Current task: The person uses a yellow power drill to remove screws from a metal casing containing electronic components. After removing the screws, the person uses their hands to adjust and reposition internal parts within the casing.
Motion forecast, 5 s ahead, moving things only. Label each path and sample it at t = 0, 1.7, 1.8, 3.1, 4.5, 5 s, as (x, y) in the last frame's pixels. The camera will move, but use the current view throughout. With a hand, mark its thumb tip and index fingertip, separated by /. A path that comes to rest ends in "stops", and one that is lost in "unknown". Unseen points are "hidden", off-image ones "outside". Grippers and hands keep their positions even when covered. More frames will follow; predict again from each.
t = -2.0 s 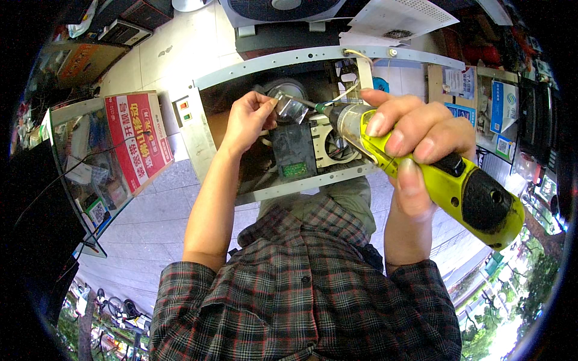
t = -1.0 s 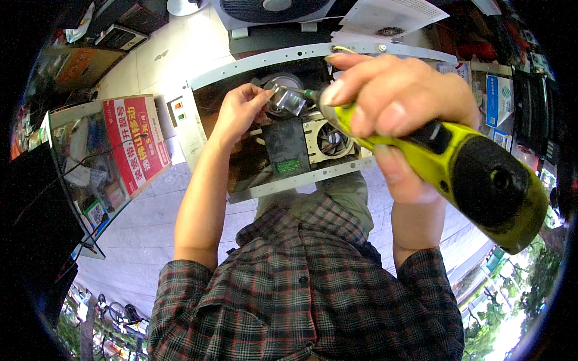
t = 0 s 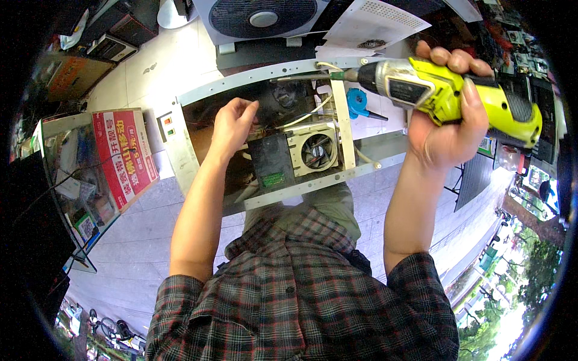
yellow power drill: (447, 95) (454, 187) (453, 187) (464, 172) (426, 116) (430, 117)
left hand: (255, 106)/(254, 109) (257, 134)/(265, 136) (256, 134)/(265, 135) (287, 90)/(269, 83) (278, 105)/(266, 98) (293, 105)/(267, 99)
right hand: (471, 97)/(476, 62) (485, 215)/(493, 180) (485, 215)/(492, 181) (490, 184)/(491, 163) (443, 119)/(447, 92) (450, 122)/(451, 95)

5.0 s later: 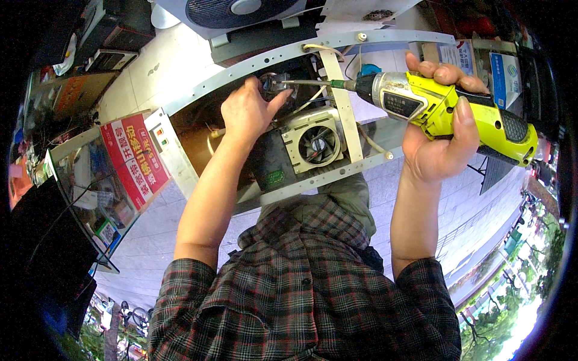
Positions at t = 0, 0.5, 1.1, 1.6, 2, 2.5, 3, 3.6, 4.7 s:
yellow power drill: (440, 108) (437, 101) (421, 91) (414, 88) (405, 106) (410, 100) (410, 95) (411, 82) (413, 95)
left hand: (286, 95)/(257, 93) (284, 92)/(255, 94) (284, 92)/(256, 92) (282, 94)/(257, 93) (282, 94)/(257, 95) (284, 94)/(258, 92) (286, 92)/(260, 90) (277, 99)/(260, 74) (280, 105)/(268, 86)
right hand: (468, 115)/(467, 76) (465, 108)/(463, 69) (443, 90)/(441, 55) (435, 88)/(432, 52) (413, 108)/(421, 76) (424, 103)/(426, 73) (421, 93)/(427, 68) (420, 77)/(423, 54) (420, 91)/(422, 68)

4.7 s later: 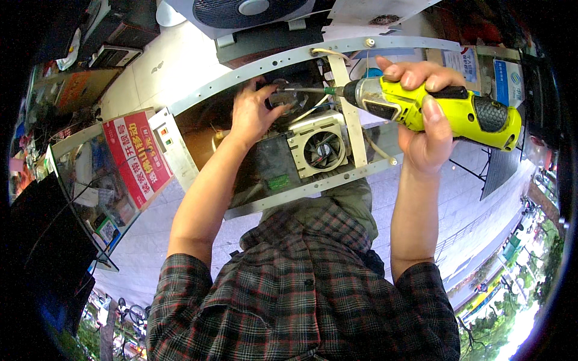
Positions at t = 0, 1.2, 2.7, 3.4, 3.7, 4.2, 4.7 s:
yellow power drill: (423, 106) (422, 93) (425, 88) (457, 109) (499, 145) (368, 192) (206, 280)
black cylindrical tank with metal bracket: (283, 97) (283, 98) (284, 96) (286, 92) (296, 89) (282, 91) (282, 91)
left hand: (286, 107)/(274, 89) (284, 105)/(275, 88) (283, 105)/(274, 87) (286, 103)/(276, 84) (291, 99)/(281, 79) (278, 207)/(269, 169) (195, 301)/(191, 264)
right hand: (430, 103)/(433, 80) (438, 88)/(436, 68) (440, 73)/(437, 61) (491, 136)/(501, 92) (531, 166)/(530, 136) (402, 175)/(384, 167) (256, 254)/(241, 236)

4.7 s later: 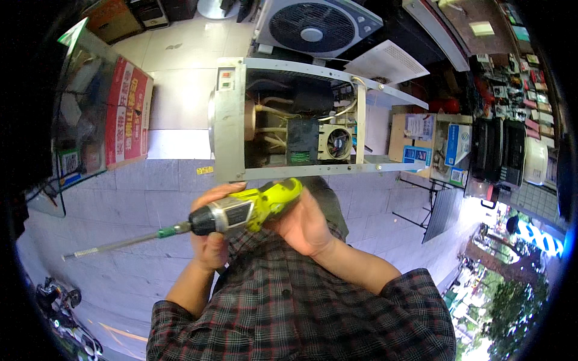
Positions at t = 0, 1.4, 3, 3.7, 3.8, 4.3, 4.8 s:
yellow power drill: (246, 208) (94, 292) (30, 218) (30, 218) (30, 218) hidden hidden
black cylindrical tank with metal bracket: (312, 96) (312, 96) (312, 96) (312, 96) (312, 96) (306, 105) (308, 109)
left hand: (219, 237)/(223, 192) (108, 297)/(93, 287) (127, 225)/(117, 216) (284, 114)/(286, 109) (297, 92)/(289, 87) (302, 93)/(280, 92) (305, 95)/(282, 100)
right hand: (300, 192)/(277, 181) (185, 279)/(182, 267) (230, 287)/(235, 281) (287, 351)/(291, 333) (313, 318)/(317, 304) (359, 113)/(350, 114) (350, 103)/(344, 106)

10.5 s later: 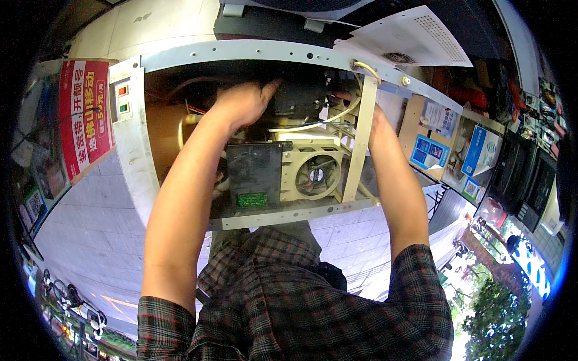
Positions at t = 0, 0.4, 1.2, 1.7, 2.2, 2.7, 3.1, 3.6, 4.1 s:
left hand: (275, 85)/(260, 88) (271, 87)/(267, 82) (274, 85)/(263, 86) (276, 79)/(252, 89) (149, 210)/(170, 189) (187, 263)/(185, 266) (196, 266)/(197, 269) (216, 269)/(216, 271) (233, 276)/(235, 278)

